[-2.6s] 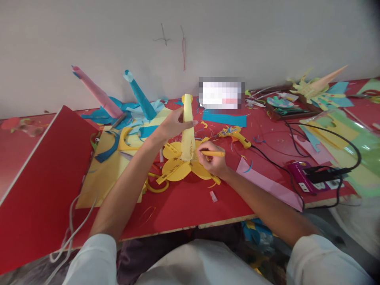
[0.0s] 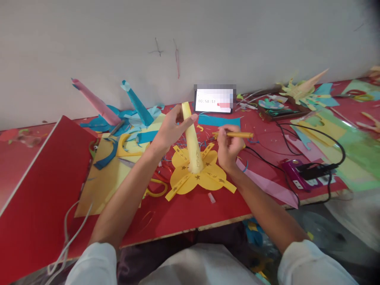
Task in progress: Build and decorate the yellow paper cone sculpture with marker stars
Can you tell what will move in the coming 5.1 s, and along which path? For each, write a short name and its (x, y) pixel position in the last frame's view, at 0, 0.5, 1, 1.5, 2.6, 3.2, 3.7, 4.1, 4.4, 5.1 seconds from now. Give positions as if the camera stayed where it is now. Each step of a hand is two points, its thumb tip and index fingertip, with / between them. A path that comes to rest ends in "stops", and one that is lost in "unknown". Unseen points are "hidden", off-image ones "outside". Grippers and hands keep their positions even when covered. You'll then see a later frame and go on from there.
yellow paper cone sculpture with flower base: (194, 155) (194, 161) (195, 160) (195, 165) (196, 167) stops
yellow marker pen: (235, 134) (226, 131) (222, 130) (226, 130) (224, 134) (219, 134) (222, 133) (221, 133) (220, 133) (217, 134)
left hand: (200, 114)/(188, 117) (198, 117)/(195, 108) (194, 117)/(192, 107) (191, 123)/(193, 114) (192, 124)/(196, 115) (191, 124)/(195, 116) (191, 124)/(194, 115) (191, 124)/(194, 116) (192, 124)/(195, 117) (190, 123)/(189, 120)
right hand: (224, 129)/(220, 130) (214, 125)/(213, 123) (211, 125)/(209, 126) (218, 126)/(215, 120) (217, 129)/(211, 129) (206, 133)/(204, 129) (208, 132)/(206, 128) (211, 131)/(205, 128) (209, 132)/(204, 131) (206, 133)/(203, 131)

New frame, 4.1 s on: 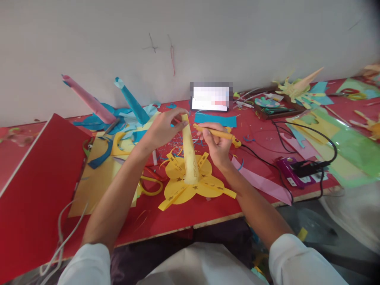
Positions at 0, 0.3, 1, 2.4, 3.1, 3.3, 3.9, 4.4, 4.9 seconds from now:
left hand: (186, 122)/(189, 115) (187, 123)/(190, 116) (185, 122)/(184, 119) stops
right hand: (205, 130)/(199, 127) (203, 131)/(198, 130) (201, 132)/(198, 129) (200, 135)/(197, 135) (199, 135)/(197, 135) (199, 135)/(197, 134) (207, 130)/(205, 131) (202, 135)/(200, 133) (200, 136)/(198, 135)

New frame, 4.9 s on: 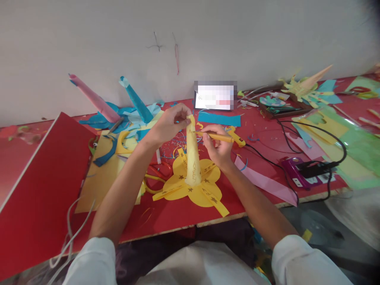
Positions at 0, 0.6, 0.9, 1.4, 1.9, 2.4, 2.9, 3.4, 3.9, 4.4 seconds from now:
yellow marker pen: (216, 137) (216, 136) (216, 135) (216, 138) (215, 137) (215, 138) (212, 139) (214, 145) stops
right hand: (204, 134)/(202, 133) (205, 133)/(203, 131) (205, 133)/(204, 132) (203, 135)/(202, 135) (204, 135)/(202, 135) (203, 136)/(202, 137) (200, 137)/(199, 137) (200, 142)/(199, 141) stops

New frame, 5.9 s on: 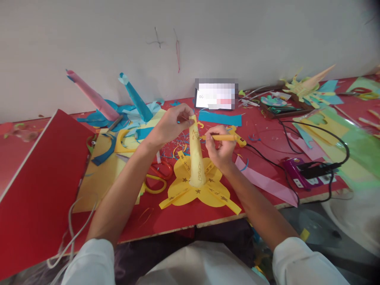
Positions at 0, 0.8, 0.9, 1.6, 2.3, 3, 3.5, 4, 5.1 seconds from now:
yellow paper cone sculpture with flower base: (197, 168) (197, 161) (197, 156) (179, 151) (190, 155) stops
yellow marker pen: (220, 138) (228, 124) (229, 123) (237, 120) (212, 140) (211, 140) (210, 143) (210, 143) (206, 149)
left hand: (194, 122)/(192, 119) (194, 111)/(186, 106) (192, 100)/(186, 94) (197, 110)/(194, 104) (198, 104)/(191, 114) (199, 106)/(189, 114) stops
right hand: (207, 135)/(208, 139) (220, 120)/(218, 126) (220, 119)/(218, 127) (229, 115)/(226, 123) (203, 138)/(198, 131) (204, 137)/(198, 132) (201, 141)/(195, 136) (201, 142)/(197, 138) (198, 148)/(193, 147)

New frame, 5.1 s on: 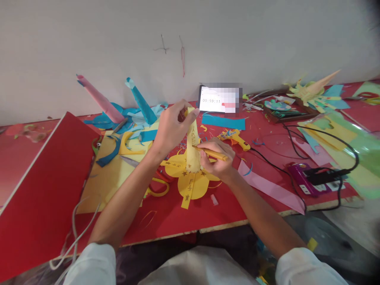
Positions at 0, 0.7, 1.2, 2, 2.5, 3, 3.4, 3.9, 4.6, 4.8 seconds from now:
yellow paper cone sculpture with flower base: (194, 158) (193, 155) (199, 132) (192, 153) stops
yellow marker pen: (211, 153) (233, 153) (248, 146) (212, 149) (209, 145) stops
left hand: (202, 109)/(192, 118) (193, 116)/(191, 110) (199, 96)/(191, 92) (186, 112)/(186, 111) stops
right hand: (202, 151)/(198, 150) (220, 148)/(214, 144) (237, 142)/(233, 133) (200, 148)/(197, 150) (200, 145)/(198, 148) (200, 144)/(197, 146) (199, 145)/(196, 147) (200, 143)/(198, 145) (199, 146)/(198, 150) (200, 145)/(199, 148)

